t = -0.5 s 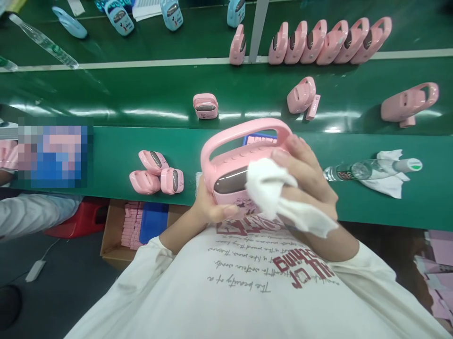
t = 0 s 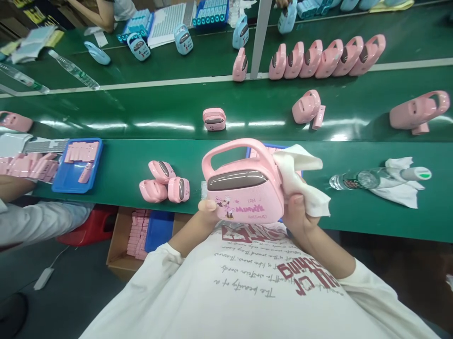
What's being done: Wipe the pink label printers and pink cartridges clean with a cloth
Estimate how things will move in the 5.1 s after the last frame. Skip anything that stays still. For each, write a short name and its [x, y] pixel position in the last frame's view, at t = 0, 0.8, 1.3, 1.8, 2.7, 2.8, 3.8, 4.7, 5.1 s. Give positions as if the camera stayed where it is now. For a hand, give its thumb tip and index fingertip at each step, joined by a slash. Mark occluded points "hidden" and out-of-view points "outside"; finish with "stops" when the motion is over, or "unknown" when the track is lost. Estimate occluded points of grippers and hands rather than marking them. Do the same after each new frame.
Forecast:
pink label printer with handle: [243, 185] [254, 170] [264, 173] [291, 171] [325, 187] stops
white wiping cloth: [301, 179] [279, 181] [284, 164] [327, 165] [347, 197] [349, 200] [287, 183] [265, 207] [303, 155]
pink label printer with handle: [214, 119] [214, 119] [214, 119] [214, 119] [218, 140] [212, 156] [212, 182] stops
pink rectangular cartridge: hidden hidden hidden hidden hidden hidden [297, 151] [307, 148] [293, 168]
left hand: [215, 205]/[244, 170] [225, 161]/[256, 171] [241, 164]/[260, 175] [264, 168]/[257, 154] [217, 142]/[208, 147] [212, 156]/[203, 162] [280, 166]/[277, 161] [242, 155]/[274, 157] [245, 153]/[278, 163]
right hand: [287, 198]/[269, 176] [283, 152]/[270, 157] [285, 144]/[266, 161] [299, 163]/[304, 169] unknown

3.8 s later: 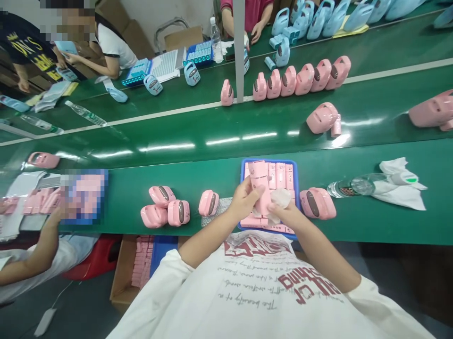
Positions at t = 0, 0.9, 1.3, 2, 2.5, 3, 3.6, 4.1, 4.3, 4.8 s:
pink label printer with handle: [318, 203] [318, 203] [318, 203] [318, 203] [316, 202] [283, 136] [259, 126] [267, 124] stops
white wiping cloth: [280, 200] [257, 228] [290, 171] [303, 186] [329, 208] [297, 143] [267, 135] [311, 161] [330, 182] [328, 186]
pink rectangular cartridge: [260, 186] [257, 191] [256, 204] [273, 189] [239, 147] [229, 128] [239, 129] stops
pink rectangular cartridge: hidden hidden hidden hidden hidden hidden [267, 175] [234, 168] [234, 169] [231, 171]
left hand: [267, 187]/[267, 179] [230, 180]/[264, 176] [234, 176]/[269, 181] [275, 210]/[270, 192] [247, 160]/[245, 160] [234, 139]/[230, 139] [277, 186]/[264, 167] [233, 177]/[233, 167] unknown
right hand: [266, 202]/[264, 203] [253, 208]/[242, 192] [296, 162]/[287, 157] [277, 188]/[287, 192] [324, 207]/[332, 216] [290, 142]/[295, 147] [260, 127]/[262, 132] [304, 151]/[302, 149] [324, 170]/[322, 168] [323, 173]/[320, 172]

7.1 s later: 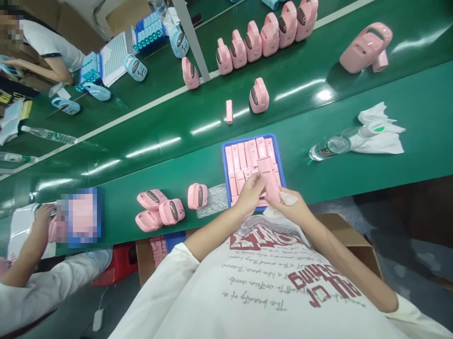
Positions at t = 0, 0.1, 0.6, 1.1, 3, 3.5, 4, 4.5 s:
white wiping cloth: [287, 199] [290, 197] [292, 182] [296, 183] hidden hidden [405, 161] [400, 152]
pink rectangular cartridge: [270, 182] [277, 184] [288, 166] stops
pink rectangular cartridge: hidden hidden hidden [251, 181] [212, 173] [208, 174] [253, 187] [269, 189]
left hand: [266, 176]/[266, 175] [269, 180]/[266, 176] [252, 184]/[241, 168] [258, 179]/[243, 166] [213, 175]/[208, 171] [211, 175]/[207, 175] [254, 186]/[258, 181] [257, 174]/[280, 177]
right hand: [266, 198]/[273, 201] [273, 194]/[284, 201] [288, 179]/[291, 178] [296, 182]/[292, 176] unknown

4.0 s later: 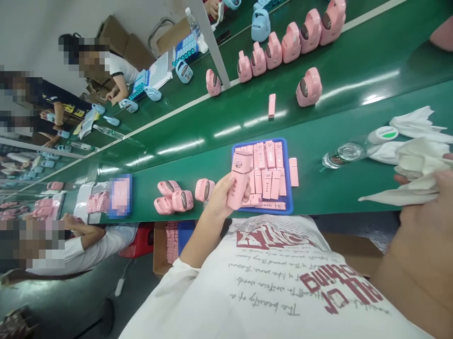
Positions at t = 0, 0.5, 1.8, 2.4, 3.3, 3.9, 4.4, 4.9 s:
white wiping cloth: [418, 171] [405, 160] [271, 198] [278, 197] [286, 197] [403, 247] [352, 171] [335, 202]
pink rectangular cartridge: [239, 179] [252, 182] [262, 164] [254, 165] [252, 159] [240, 147] [263, 151] [246, 146]
left hand: [236, 176]/[248, 176] [241, 167]/[265, 173] [222, 163]/[271, 162] [258, 160]/[257, 153] [247, 150]/[250, 142] [235, 140]/[238, 131] [254, 141]/[268, 134] [230, 137]/[245, 128]
right hand: [435, 165]/[442, 165] [392, 163]/[419, 149] [266, 200]/[248, 189] unknown

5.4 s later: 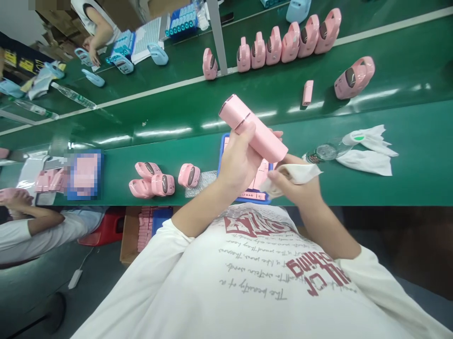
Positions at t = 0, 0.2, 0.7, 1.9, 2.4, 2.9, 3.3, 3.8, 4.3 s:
white wiping cloth: [297, 174] [285, 178] [331, 211] hidden hidden hidden hidden [350, 146] [281, 137]
pink rectangular cartridge: [253, 129] [250, 131] [248, 128] [244, 143] [244, 142] [242, 145] [236, 145] [241, 146] [251, 150]
clear plastic bottle: [331, 151] [331, 151] [331, 151] [374, 149] hidden hidden hidden [320, 156] [320, 156]
left hand: [246, 120]/[251, 111] [245, 123]/[241, 112] [238, 119]/[249, 106] [228, 125]/[259, 125] [231, 123]/[257, 125] [232, 127]/[256, 133] [226, 128]/[255, 130] [232, 134]/[261, 129] [237, 132]/[269, 141]
right hand: [266, 172]/[265, 167] [258, 167]/[257, 174] [311, 200]/[319, 200] outside unknown

